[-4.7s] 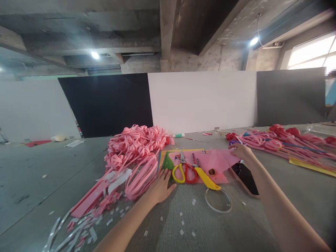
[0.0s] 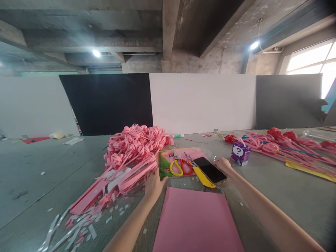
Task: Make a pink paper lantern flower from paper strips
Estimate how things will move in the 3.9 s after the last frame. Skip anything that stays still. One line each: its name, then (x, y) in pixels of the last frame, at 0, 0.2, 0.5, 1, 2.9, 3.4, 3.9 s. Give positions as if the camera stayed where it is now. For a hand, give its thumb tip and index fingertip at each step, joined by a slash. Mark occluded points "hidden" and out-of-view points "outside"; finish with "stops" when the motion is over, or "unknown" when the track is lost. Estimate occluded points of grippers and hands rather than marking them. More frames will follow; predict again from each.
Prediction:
pink paper sheet: (195, 220) (195, 220) (195, 220) (195, 220) (174, 213) (181, 214) (191, 222)
black smartphone: (209, 170) (209, 170) (209, 170) (208, 165) (216, 170) stops
left hand: (164, 176)/(158, 168) (163, 175)/(159, 170) (163, 176)/(159, 172) (163, 177)/(160, 177) (155, 224)/(161, 211) (148, 190)/(150, 188) (153, 199)/(158, 182)
right hand: (212, 161)/(212, 159) (212, 160)/(213, 158) (209, 166)/(215, 157) (207, 170)/(216, 157) (222, 164)/(211, 169) (225, 166)/(210, 176) unknown

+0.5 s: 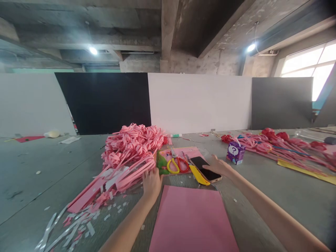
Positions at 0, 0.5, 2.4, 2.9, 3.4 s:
pink paper sheet: (192, 219) (192, 219) (171, 210) (178, 211) (187, 219)
left hand: (161, 174)/(157, 170) (161, 176)/(158, 175) (153, 218)/(158, 206) (146, 188)/(148, 186) (151, 196)/(155, 180)
right hand: (205, 165)/(212, 156) (203, 169)/(212, 156) (217, 162)/(207, 167) (220, 164)/(206, 174) unknown

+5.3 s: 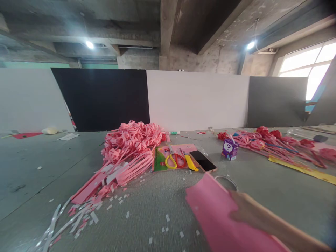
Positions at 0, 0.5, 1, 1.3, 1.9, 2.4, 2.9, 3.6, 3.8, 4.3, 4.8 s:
pink paper sheet: (220, 217) (184, 182) (196, 175) (205, 207) (184, 212) (187, 215) stops
right hand: (230, 212)/(221, 202) (188, 173)/(188, 165) (201, 165)/(201, 159) (207, 189)/(207, 175) (195, 230)/(188, 196) (197, 243)/(185, 211) (197, 235)/(187, 209) (197, 237)/(185, 210) (197, 236)/(185, 210) (198, 237)/(186, 211) (195, 236)/(186, 207)

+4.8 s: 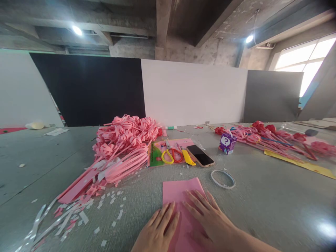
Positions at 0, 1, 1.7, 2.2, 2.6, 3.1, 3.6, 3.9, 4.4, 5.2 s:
pink paper sheet: (185, 213) (187, 217) (182, 223) (186, 224) (185, 232) (188, 234) (193, 225) (199, 226) (190, 237) (167, 222)
right hand: (193, 234)/(183, 203) (212, 241)/(196, 208) (198, 217)/(192, 213) (192, 199)/(182, 195) (187, 202)/(186, 207) (188, 201)/(187, 206) (196, 192)/(195, 194) (202, 192)/(200, 195) (192, 204)/(185, 211) (208, 175)/(206, 180)

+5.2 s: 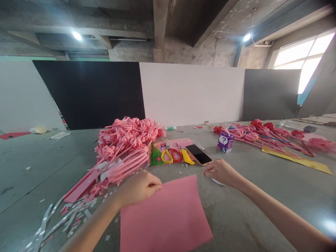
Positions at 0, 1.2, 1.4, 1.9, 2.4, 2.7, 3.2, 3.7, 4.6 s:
pink paper sheet: (165, 216) (171, 194) (171, 194) (166, 201) (165, 203) (163, 206) (177, 226) (179, 230) (179, 231)
left hand: (161, 185)/(153, 199) (157, 175)/(157, 177) (157, 177)/(158, 179) (162, 175)/(162, 177) (163, 174)/(162, 176) (163, 175)/(161, 180) (180, 205)/(177, 211) (180, 206)/(174, 213) (182, 205)/(176, 216)
right hand: (206, 173)/(204, 178) (199, 173)/(197, 177) (198, 175)/(196, 180) (195, 184)/(193, 188) (195, 184)/(192, 189) (197, 195)/(197, 199) (190, 200)/(191, 201) (185, 203)/(185, 204) (186, 203)/(185, 207)

